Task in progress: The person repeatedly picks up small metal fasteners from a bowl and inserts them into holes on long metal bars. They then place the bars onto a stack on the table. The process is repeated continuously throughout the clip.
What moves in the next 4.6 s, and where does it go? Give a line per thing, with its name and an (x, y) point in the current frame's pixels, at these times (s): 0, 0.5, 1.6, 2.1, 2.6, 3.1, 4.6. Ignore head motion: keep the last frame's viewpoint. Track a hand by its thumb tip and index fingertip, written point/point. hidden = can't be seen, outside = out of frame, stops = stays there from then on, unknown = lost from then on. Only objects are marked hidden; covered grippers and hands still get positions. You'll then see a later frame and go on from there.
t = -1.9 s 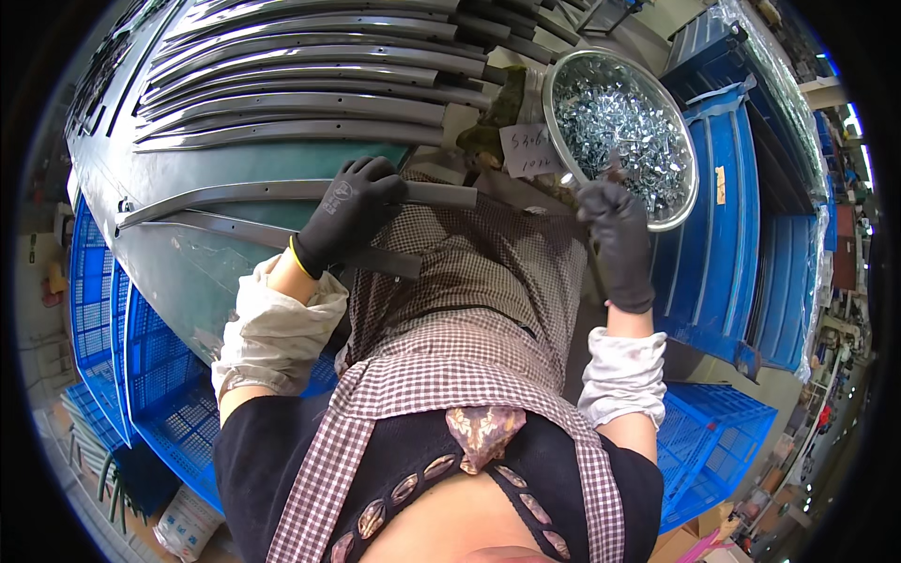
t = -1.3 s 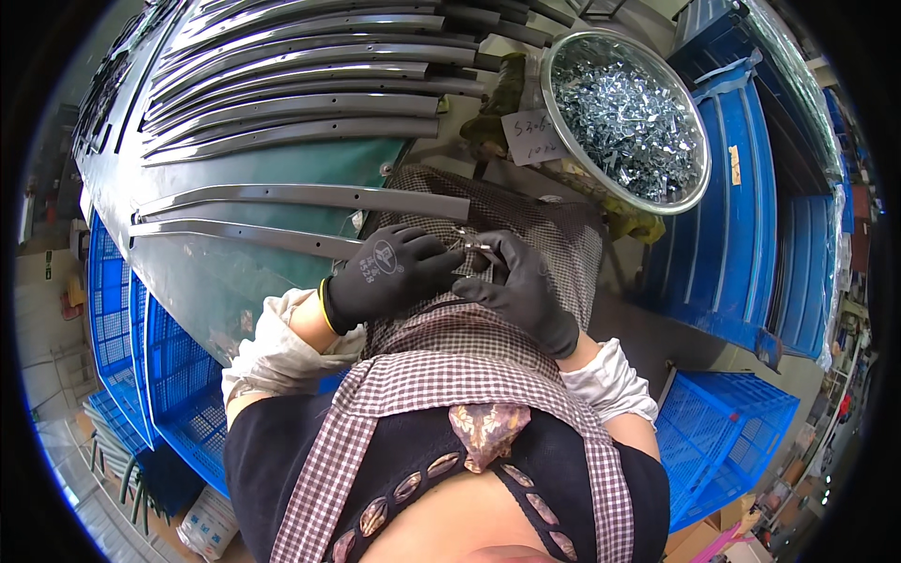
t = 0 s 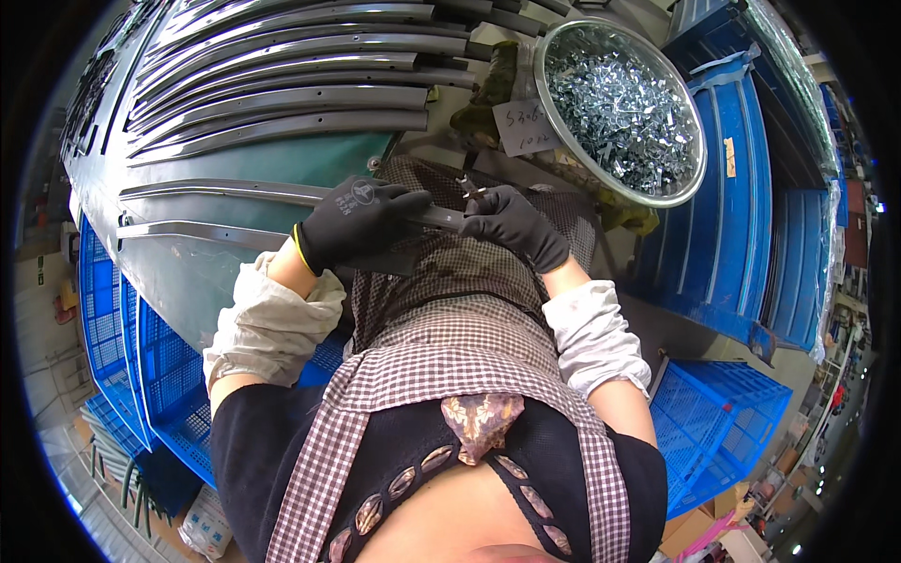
long curved metal bar: (282, 191) (284, 194) (274, 202) (244, 247) (236, 250) (226, 245) (226, 245)
long curved metal bar: (275, 127) (275, 127) (275, 127) (275, 127) (275, 127) (275, 127) (281, 177)
small metal hand tool: (472, 190) (486, 230) (525, 202) (642, 113) (660, 106) (475, 245) (493, 205)
small silver fastener clip: hidden hidden hidden hidden hidden (447, 265) (481, 234)
left hand: (410, 236)/(426, 197) (404, 236)/(428, 193) (399, 249)/(412, 202) (261, 199)/(261, 192) (267, 194)/(267, 185) (442, 281)/(453, 257) (400, 205)/(405, 182)
right hand: (461, 227)/(466, 226) (504, 240)/(508, 242) (536, 223)/(542, 218) (631, 111)/(638, 106) (637, 116)/(632, 109) (460, 272)/(459, 254) (475, 250)/(479, 222)

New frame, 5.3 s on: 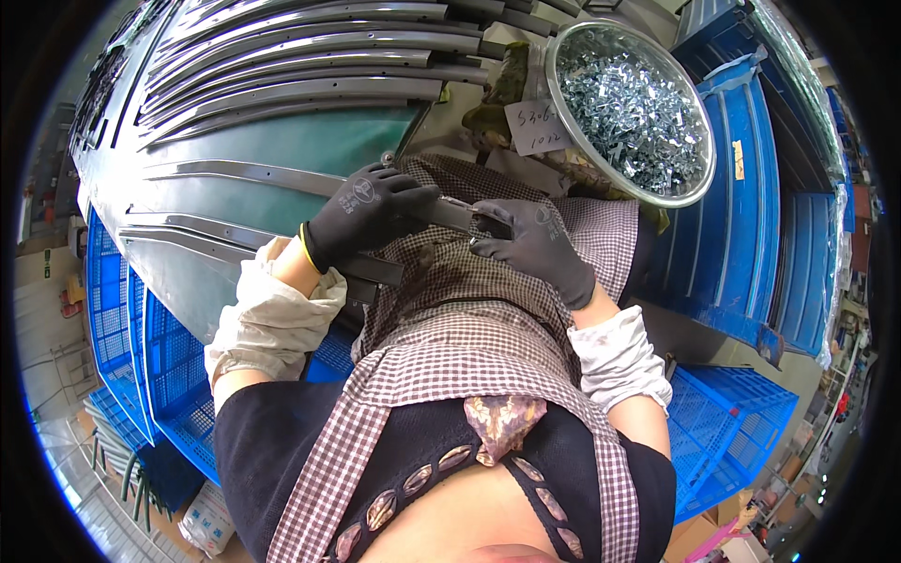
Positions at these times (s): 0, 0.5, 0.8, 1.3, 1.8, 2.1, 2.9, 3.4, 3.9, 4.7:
long curved metal bar: (303, 180) (304, 173) (310, 170) (308, 178) (277, 210) stops
long curved metal bar: (284, 94) (284, 94) (284, 94) (284, 94) (284, 94) (282, 106) (302, 158) (319, 158) (319, 158) (320, 171)
small metal hand tool: (476, 211) (482, 192) (497, 231) (491, 235) (658, 119) (647, 123) (687, 117) (508, 212) (493, 228) (494, 213)
small silver fastener clip: hidden hidden hidden hidden hidden hidden hidden (480, 247) (487, 259) (486, 226)
left hand: (418, 225)/(434, 193) (417, 221)/(435, 192) (422, 221)/(438, 188) (422, 231)/(439, 203) (355, 162)/(364, 120) (332, 122)/(341, 82) (385, 179)/(403, 149) (459, 273)/(476, 246) (460, 247)/(481, 224) (438, 229)/(459, 197)
right hand: (472, 248)/(475, 211) (488, 215)/(492, 214) (518, 242)/(522, 248) (502, 241)/(516, 242) (640, 129)/(654, 116) (635, 119)/(646, 113) (668, 123)/(658, 118) (476, 265)/(481, 240) (478, 275)/(492, 240) (480, 241)/(495, 234)

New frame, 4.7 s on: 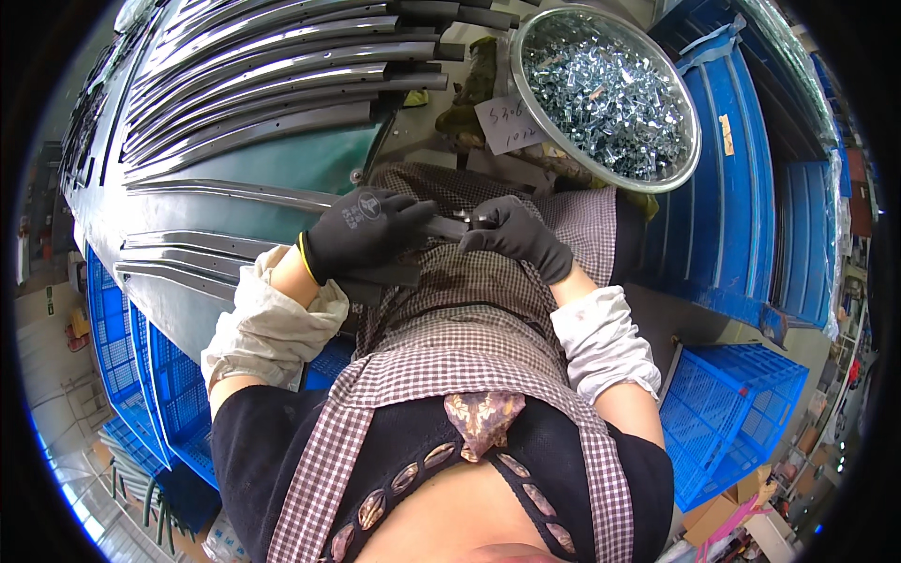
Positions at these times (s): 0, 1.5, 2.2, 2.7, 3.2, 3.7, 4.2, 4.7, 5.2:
long curved metal bar: (291, 197) (262, 217) (248, 250) stops
long curved metal bar: (248, 134) (248, 134) (253, 147) (281, 187) (288, 170) (293, 174) (297, 181) stops
small metal hand tool: (472, 218) (609, 119) (650, 98) (666, 97) (703, 111) (642, 146) (492, 268) (475, 227) (488, 208)
small silver fastener clip: hidden hidden hidden hidden (660, 173) (579, 154) (458, 271) (466, 253) (476, 225)
left hand: (415, 241)/(432, 206) (312, 205)/(312, 188) (304, 151)/(304, 123) (373, 207)/(385, 172) (380, 199)/(393, 162) (388, 200)/(400, 162) (449, 292)/(458, 258) (432, 267)/(461, 243) (418, 219)/(437, 181)
right hand: (459, 248)/(475, 239) (600, 137)/(607, 129) (642, 97)/(642, 84) (658, 100)/(658, 83) (671, 112)/(665, 111) (601, 164)/(586, 159) (475, 273)/(467, 261) (456, 279)/(452, 249) (480, 235)/(475, 214)

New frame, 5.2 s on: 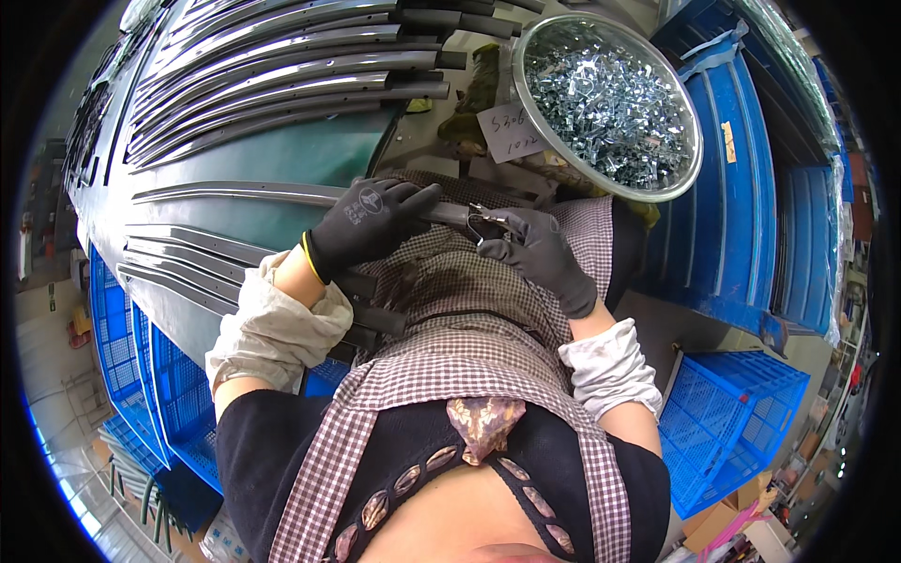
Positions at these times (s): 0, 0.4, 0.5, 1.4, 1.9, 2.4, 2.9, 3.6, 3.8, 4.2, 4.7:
long curved metal bar: (298, 193) (299, 202) (301, 205) (294, 204) (289, 209) (229, 249) (248, 253) stops
long curved metal bar: hidden hidden hidden hidden hidden hidden hidden (244, 157) (265, 191) (240, 193) (266, 189)
long curved metal bar: hidden hidden hidden hidden hidden hidden hidden (249, 139) (270, 163) (270, 167) (296, 167)
long curved metal bar: hidden hidden hidden hidden hidden hidden hidden (280, 133) (284, 155) (302, 133) (302, 133)
small metal hand tool: (489, 217) (467, 217) (476, 213) (477, 246) (492, 260) hidden hidden (559, 179) (552, 183) (547, 190) (539, 195)
small silver fastener clip: hidden hidden hidden hidden hidden hidden hidden (554, 233) (539, 239) (524, 252) (506, 255)
left hand: (419, 226)/(438, 189) (422, 251)/(441, 217) (423, 253)/(443, 218) (420, 245)/(432, 222) (414, 256)/(431, 226) (260, 200)/(260, 199) (303, 116)/(291, 80) (319, 145)/(319, 121) (356, 179)/(363, 144) (325, 180)/(327, 147) (369, 212)/(377, 184)
right hand: (480, 243)/(475, 222) (470, 258)/(464, 245) (468, 252)/(466, 249) (484, 257)/(501, 256) (508, 270)/(510, 273) (619, 112)/(633, 97) (643, 104)/(644, 104) (548, 212)/(536, 213) (536, 218)/(528, 214) (528, 227)/(522, 227) (514, 228)/(503, 227)

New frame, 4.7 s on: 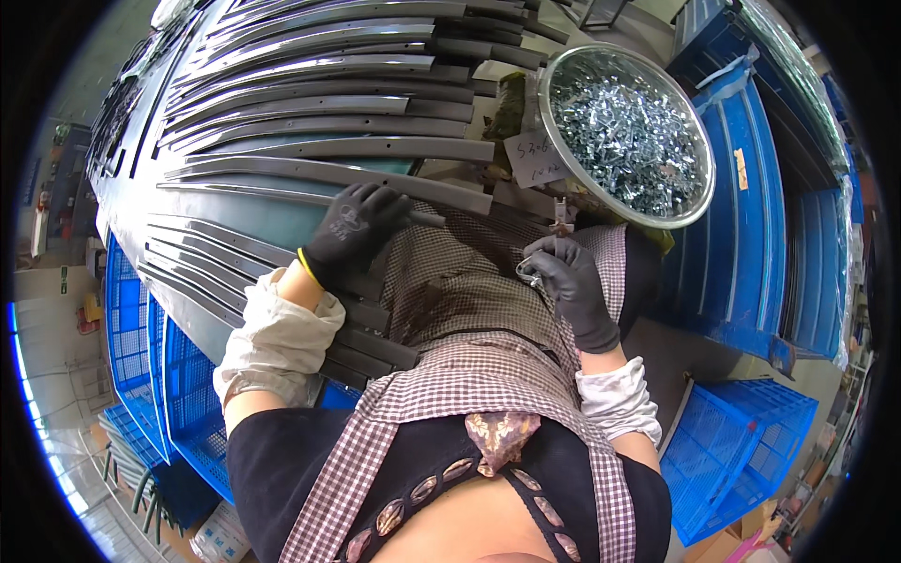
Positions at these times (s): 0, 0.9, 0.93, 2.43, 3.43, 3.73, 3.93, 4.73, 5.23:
long curved metal bar: (300, 198) (328, 211) (327, 212) (323, 212) (327, 214) (326, 217) (323, 217) (270, 262) (269, 264)
small metal hand tool: (560, 220) (557, 232) (555, 231) (500, 257) (500, 265) (496, 266) (492, 267) (642, 152) (629, 160)
small silver fastener clip: (528, 276) (525, 283) (524, 284) (485, 270) hidden hidden hidden hidden hidden
left hand: (399, 228)/(407, 203) (441, 247)/(453, 224) (441, 246)/(452, 226) (432, 259)/(449, 226) (436, 263)/(453, 227) (434, 264)/(454, 230) (437, 263)/(455, 228) (284, 223)/(283, 230) (402, 207)/(408, 170)
right hand: (536, 250)/(526, 249) (537, 260)/(522, 264) (536, 260)/(521, 264) (486, 284)/(482, 253) (514, 280)/(514, 285) (506, 279)/(511, 282) (498, 277)/(512, 276) (626, 155)/(645, 136) (632, 169)/(643, 162)

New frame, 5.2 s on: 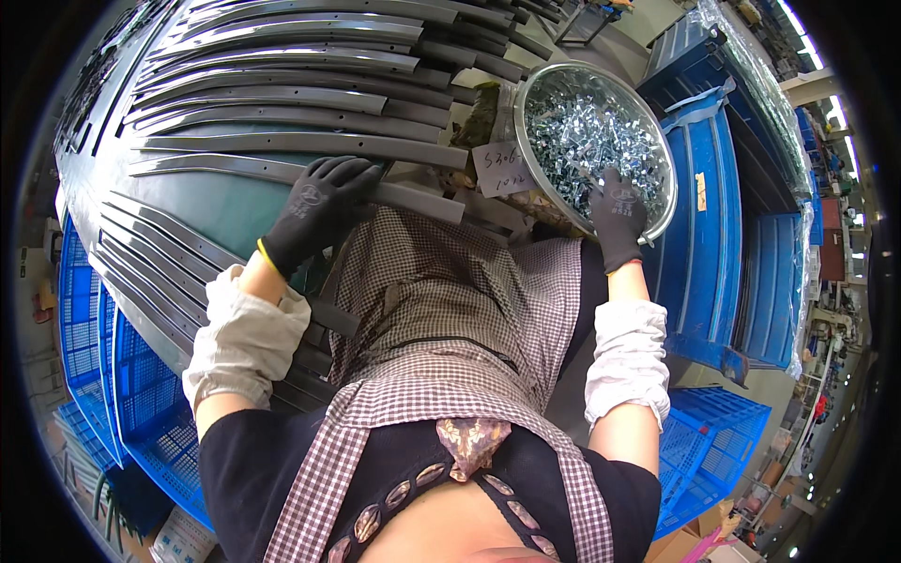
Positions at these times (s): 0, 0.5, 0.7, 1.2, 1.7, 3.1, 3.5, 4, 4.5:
long curved metal bar: (283, 172) (286, 198) (288, 202) (288, 202) (291, 202) (299, 206) (294, 213) (242, 229) (223, 235)
small metal hand tool: (595, 179) (660, 183) (622, 187) (468, 270) (473, 256) (470, 274) (467, 279) (612, 176) hidden
small silver fastener clip: hidden (608, 237) (571, 211) (442, 311) (457, 268) hidden hidden hidden hidden
left hand: (368, 208)/(379, 171) (361, 230)/(371, 198) (387, 259)/(393, 222) (421, 319)/(437, 298) (406, 252)/(428, 211) (407, 259)/(423, 231) (404, 273)/(420, 244) (300, 255)/(302, 232) (388, 171)/(400, 141)
right hand: (597, 188)/(609, 182) (630, 181)/(632, 171) (572, 203)/(574, 192) (437, 320)/(449, 267) (450, 289)/(464, 269) (480, 286)/(481, 286) (484, 286)/(486, 282) (594, 183)/(609, 170) (589, 154)/(592, 145)

